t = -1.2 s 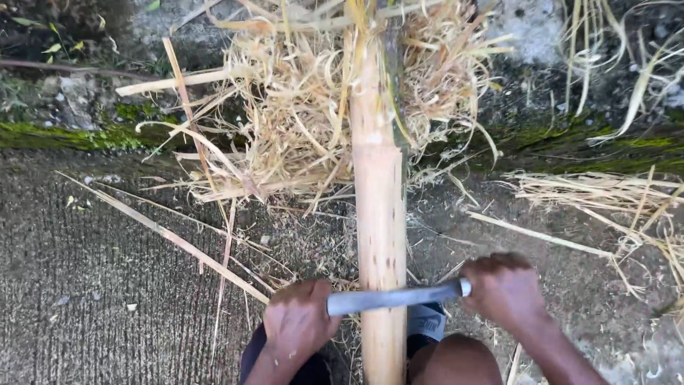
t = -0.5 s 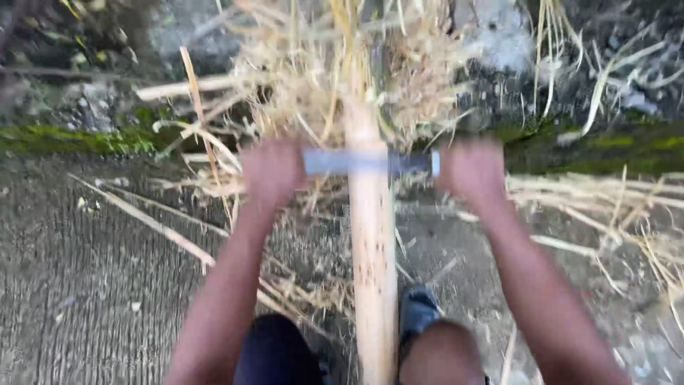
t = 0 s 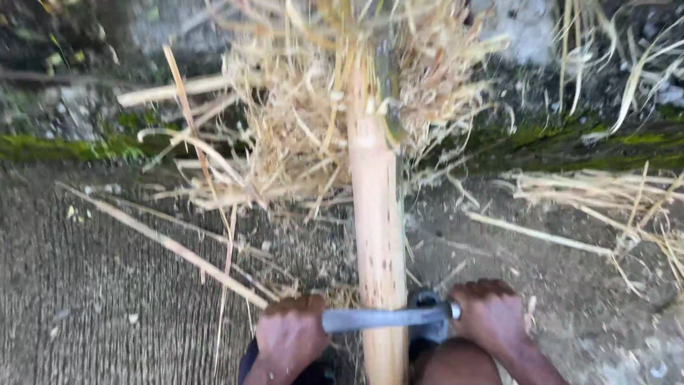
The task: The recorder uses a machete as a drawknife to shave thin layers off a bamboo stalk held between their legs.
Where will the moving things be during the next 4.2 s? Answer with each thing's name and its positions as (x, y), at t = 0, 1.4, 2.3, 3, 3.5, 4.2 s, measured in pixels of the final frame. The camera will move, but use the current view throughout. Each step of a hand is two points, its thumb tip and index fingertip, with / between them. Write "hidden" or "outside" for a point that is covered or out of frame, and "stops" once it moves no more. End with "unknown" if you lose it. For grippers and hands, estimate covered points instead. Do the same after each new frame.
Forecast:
steel machete: (387, 318) (380, 235) (388, 319) (372, 102) (392, 311) (382, 287)
left hand: (322, 306)/(312, 314) (310, 227)/(307, 230) (336, 309)/(313, 318) (305, 105)/(289, 95) (328, 301)/(319, 308) (326, 296)/(306, 291)
right hand: (448, 303)/(460, 305) (463, 224)/(467, 227) (458, 299)/(466, 301) (449, 111)/(452, 117) (454, 288)/(459, 286) (444, 275)/(443, 260)

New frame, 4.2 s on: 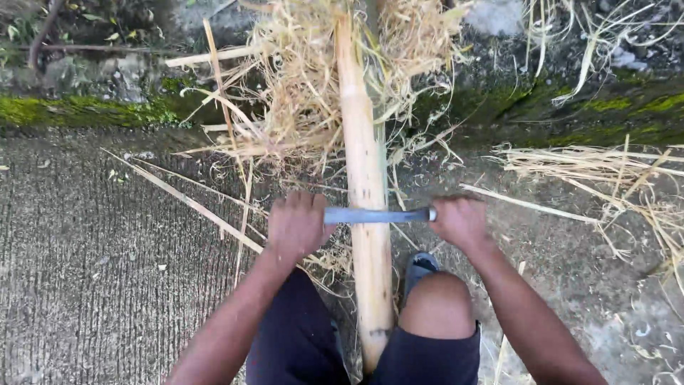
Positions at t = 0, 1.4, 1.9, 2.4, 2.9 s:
steel machete: (376, 216) (369, 101) (380, 249) outside (362, 97)
left hand: (329, 217)/(313, 212) (312, 96)/(302, 103) (338, 248)/(324, 245) outside/(290, 1) (302, 104)/(297, 107)
right hand: (430, 210)/(430, 200) (432, 103)/(436, 113) (434, 234)/(432, 229) (427, 18)/(434, 9) (432, 96)/(439, 95)

